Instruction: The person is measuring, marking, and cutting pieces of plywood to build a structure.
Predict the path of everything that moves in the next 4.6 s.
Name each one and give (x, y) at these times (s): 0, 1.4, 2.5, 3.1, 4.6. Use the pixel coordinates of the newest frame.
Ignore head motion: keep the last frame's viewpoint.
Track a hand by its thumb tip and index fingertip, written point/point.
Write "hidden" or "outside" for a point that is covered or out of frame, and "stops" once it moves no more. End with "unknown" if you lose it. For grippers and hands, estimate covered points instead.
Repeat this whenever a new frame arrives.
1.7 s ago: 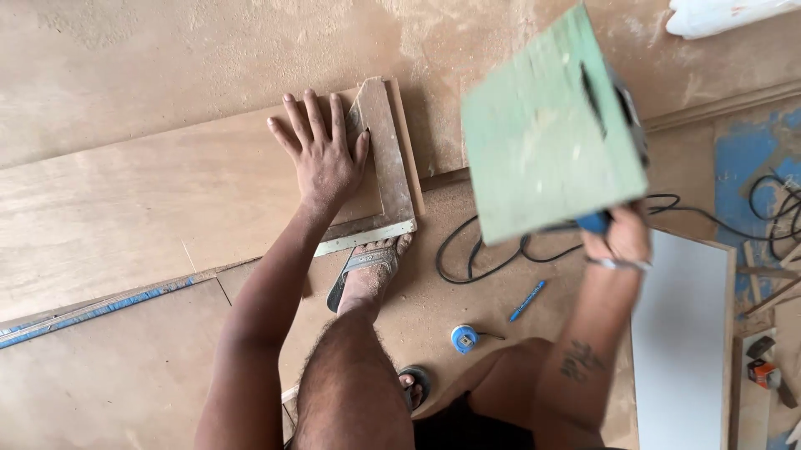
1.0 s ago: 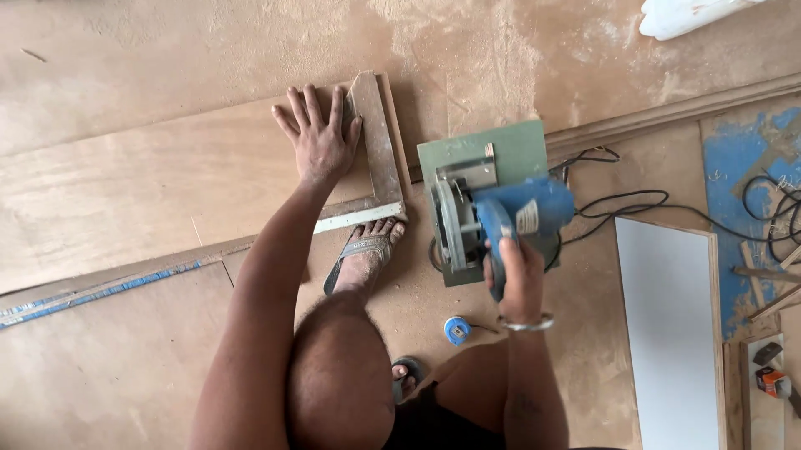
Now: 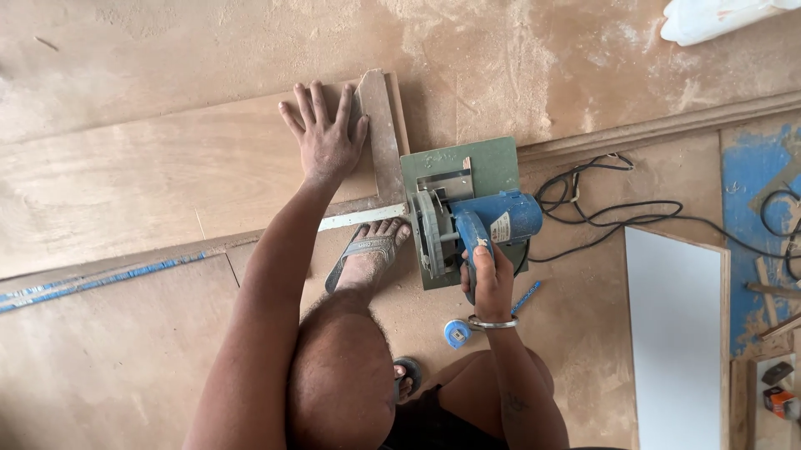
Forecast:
blue circular saw with green base plate: (468, 216) (458, 169) (440, 76) (441, 7) (600, 42)
wooden triangle square with white edge: (377, 162) (376, 165) (370, 150) (369, 150) (352, 30)
left hand: (364, 118)/(347, 84) (365, 124)/(348, 87) (366, 116)/(347, 79) (361, 111)/(345, 73) (330, 93)/(360, 96)
right hand: (482, 248)/(466, 257) (479, 197)/(460, 211) (468, 86)/(449, 112) outside/(430, 23) (510, 205)/(505, 210)

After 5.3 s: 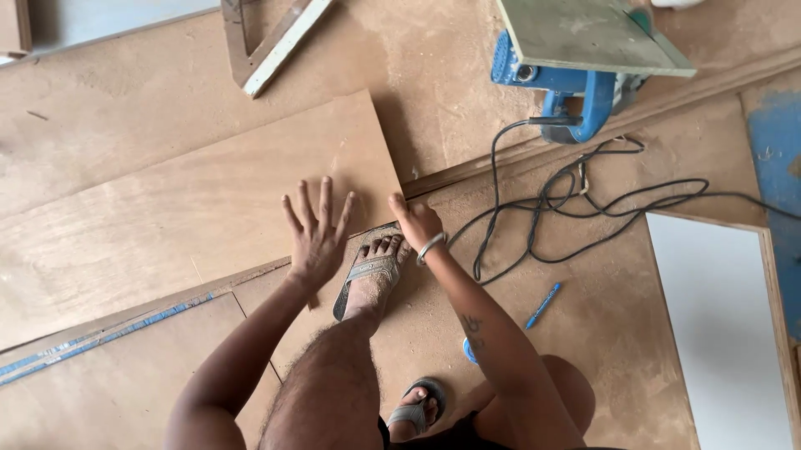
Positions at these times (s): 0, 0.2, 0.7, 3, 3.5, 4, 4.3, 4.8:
long plywood board: (200, 219) (188, 216) (182, 142) (282, 45) (238, 39) (181, 43) (178, 97) (88, 177)
blue tape measure: (469, 350) (469, 350) (469, 350) (469, 350) (495, 305) (518, 266) (472, 203) (471, 145)
left hand: (341, 232)/(351, 189) (314, 221)/(348, 185) (286, 131)/(328, 74) (283, 54)/outside (281, 42)/outside (258, 33)/outside (284, 64)/outside (324, 99)/(331, 45)
right hand: (394, 199)/(400, 226) (390, 191)/(401, 224) (426, 173)/(424, 186) (529, 246)/(571, 237) unknown

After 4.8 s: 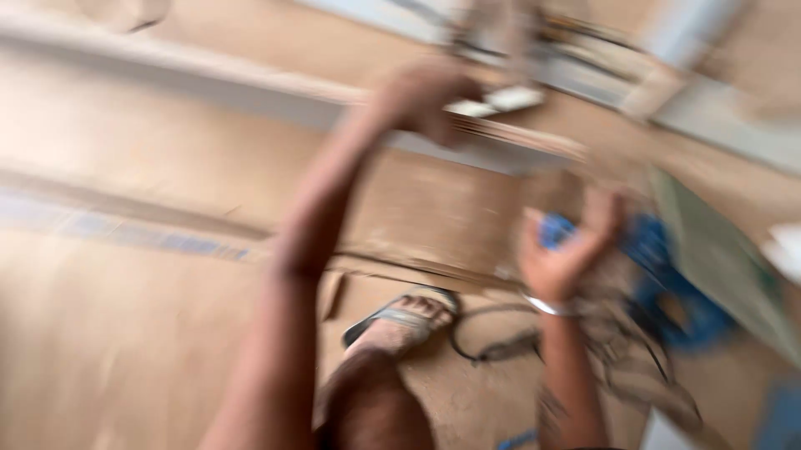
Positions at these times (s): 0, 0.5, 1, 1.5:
long plywood board: (288, 100) (285, 147) (386, 173) (324, 237)
blue tape measure: (556, 231) (544, 236) (536, 239) (536, 239)
left hand: (460, 137)/(488, 104) (437, 181)/(455, 148) (322, 193)/(330, 149) (256, 260)/(262, 252)
right hand: (532, 212)/(597, 186) (481, 186)/(487, 168) (455, 190)/(455, 184) (447, 306)/(457, 286)

